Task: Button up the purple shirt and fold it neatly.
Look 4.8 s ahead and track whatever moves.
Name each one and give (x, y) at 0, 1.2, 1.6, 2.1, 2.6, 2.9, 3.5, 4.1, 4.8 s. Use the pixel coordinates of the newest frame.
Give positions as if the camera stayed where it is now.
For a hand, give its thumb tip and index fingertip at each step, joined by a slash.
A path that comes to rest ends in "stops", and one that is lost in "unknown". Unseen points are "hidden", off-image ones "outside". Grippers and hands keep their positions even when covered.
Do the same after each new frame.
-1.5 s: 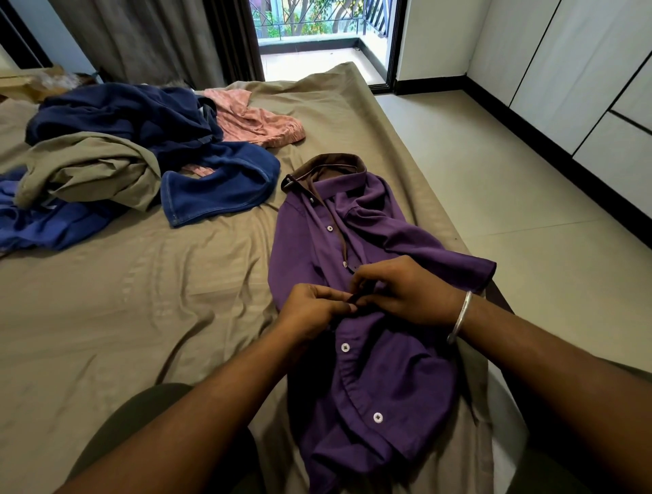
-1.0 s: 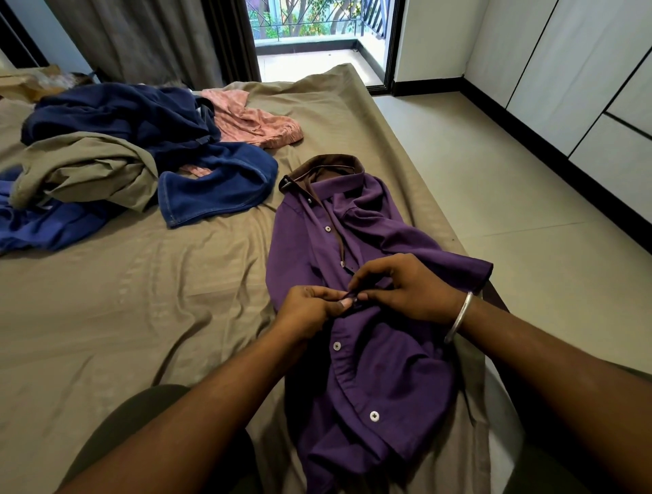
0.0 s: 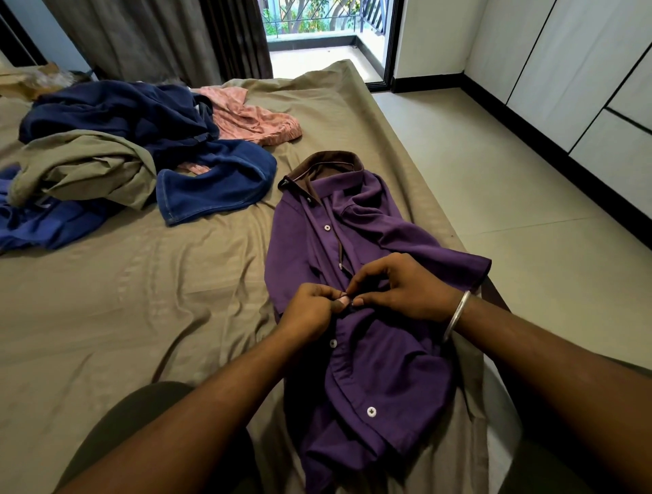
purple button-up shirt: (365, 326) (366, 327) (369, 328) (361, 318) (358, 321) (358, 313) (360, 314) (356, 317) (358, 319)
left hand: (347, 302)/(354, 306) (353, 308)/(356, 316) (353, 350)/(349, 359) (340, 284)/(334, 297) (332, 288)/(332, 291) (329, 279)/(333, 285) (343, 272)/(340, 273) (343, 274)/(343, 278) (337, 272)/(336, 275)
right hand: (354, 301)/(346, 288) (356, 310)/(348, 287) (368, 294)/(353, 284) (345, 280)/(359, 280) (352, 300)/(353, 294) (364, 274)/(358, 269) (355, 269)/(359, 276) (347, 275)/(346, 274) (353, 269)/(341, 271)

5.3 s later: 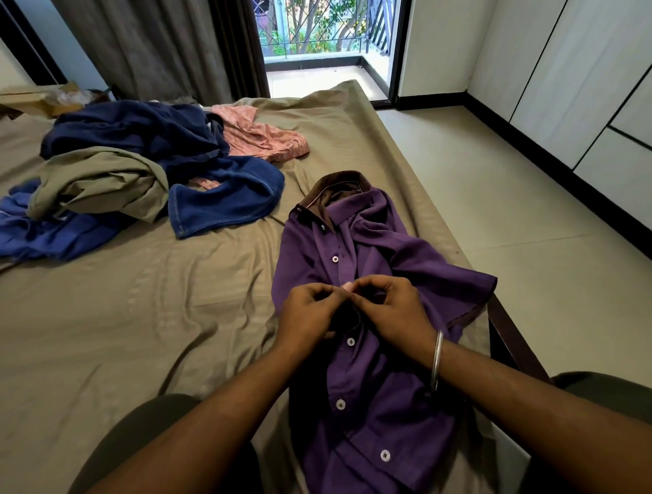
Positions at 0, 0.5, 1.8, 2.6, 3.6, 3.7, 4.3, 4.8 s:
left hand: (348, 283)/(349, 297) (339, 294)/(346, 300) (342, 293)/(340, 296) (337, 302)/(342, 300) (341, 280)/(343, 278) (342, 279)/(345, 278) (345, 281)/(349, 278) (348, 285)/(354, 286)
right hand: (347, 295)/(345, 288) (342, 307)/(343, 296) (357, 287)/(369, 278) (361, 298)/(355, 293) (367, 281)/(360, 277) (366, 279)/(361, 278) (359, 283)/(349, 281) (359, 280)/(351, 278)

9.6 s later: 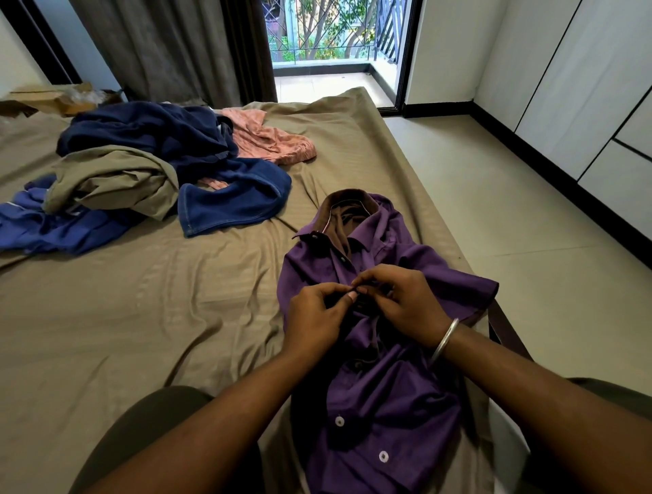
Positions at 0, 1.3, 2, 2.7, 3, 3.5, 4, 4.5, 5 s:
purple button-up shirt: (370, 340) (379, 347) (375, 340) (378, 336) (378, 333) stops
left hand: (354, 291)/(356, 288) (358, 343)/(354, 348) (357, 293)/(347, 281) (345, 268)/(339, 269) (349, 266)/(341, 266) (348, 267)/(344, 263) (349, 266)/(349, 262) (346, 264)/(349, 259) (353, 266)/(354, 263)
right hand: (363, 287)/(355, 280) (379, 291)/(364, 281) (355, 272)/(339, 250) (377, 266)/(374, 258) (370, 261)/(363, 254) (384, 248)/(377, 235) (369, 269)/(358, 258) (369, 266)/(362, 261) (361, 269)/(357, 264)

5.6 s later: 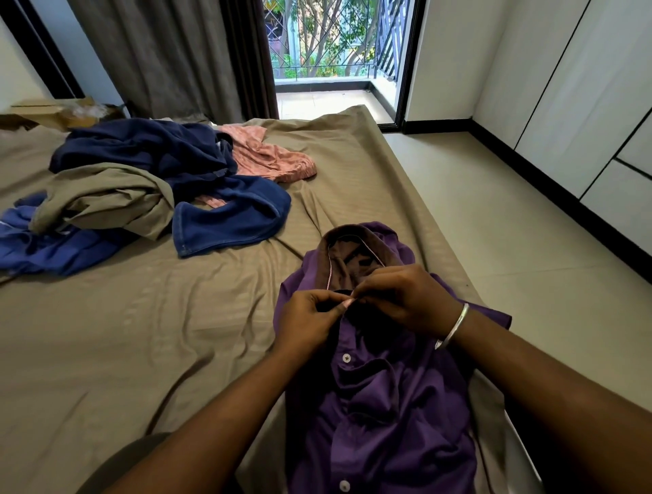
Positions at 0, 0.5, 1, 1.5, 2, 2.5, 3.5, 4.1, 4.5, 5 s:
purple button-up shirt: (379, 369) (378, 372) (377, 370) (378, 369) (378, 370) (378, 370) (386, 343) (380, 348) stops
left hand: (350, 301)/(354, 296) (352, 307)/(360, 299) (356, 309)/(361, 300) (359, 307)/(364, 300) (364, 311)/(364, 306) (333, 310)/(355, 304) (343, 240)/(335, 233) (341, 264)/(347, 248) (357, 266)/(363, 261) (360, 269)/(364, 262)
right hand: (360, 296)/(352, 293) (361, 303)/(355, 300) (364, 301)/(357, 297) (371, 301)/(364, 296) (370, 303)/(364, 301) (398, 301)/(372, 288) (394, 247)/(392, 239) (391, 268)/(361, 265) (361, 272)/(350, 271) (366, 269)/(361, 261)

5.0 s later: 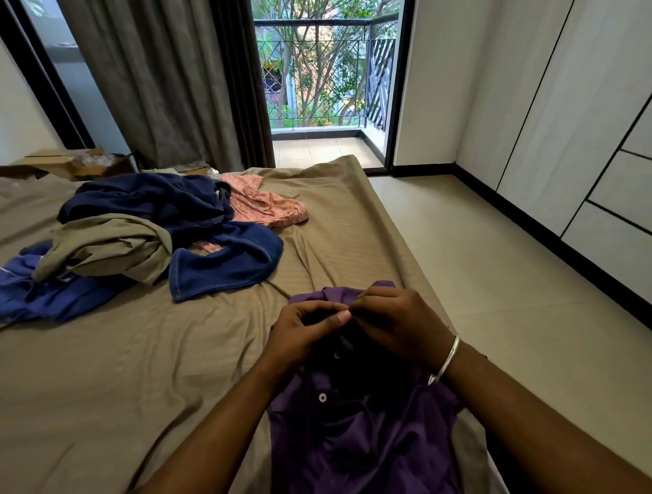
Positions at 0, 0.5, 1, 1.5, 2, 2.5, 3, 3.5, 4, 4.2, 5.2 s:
purple button-up shirt: (364, 397) (363, 397) (361, 398) (364, 386) (363, 329) (364, 342) (372, 344) (379, 346) (422, 266) (519, 173) outside
left hand: (345, 316)/(350, 308) (341, 314)/(347, 313) (340, 325)/(348, 325) (341, 307)/(345, 309) (344, 274)/(348, 275) (338, 291)/(338, 305) (333, 291)/(336, 303) (335, 294)/(336, 307) (368, 227)/(374, 228) (454, 142)/(459, 143) outside
right hand: (351, 315)/(347, 307) (352, 315)/(355, 301) (350, 324)/(348, 308) (356, 308)/(362, 311) (351, 277)/(352, 279) (343, 289)/(345, 294) (342, 301)/(344, 304) (339, 291)/(340, 292) (375, 225)/(372, 219) (457, 133)/(455, 129) outside

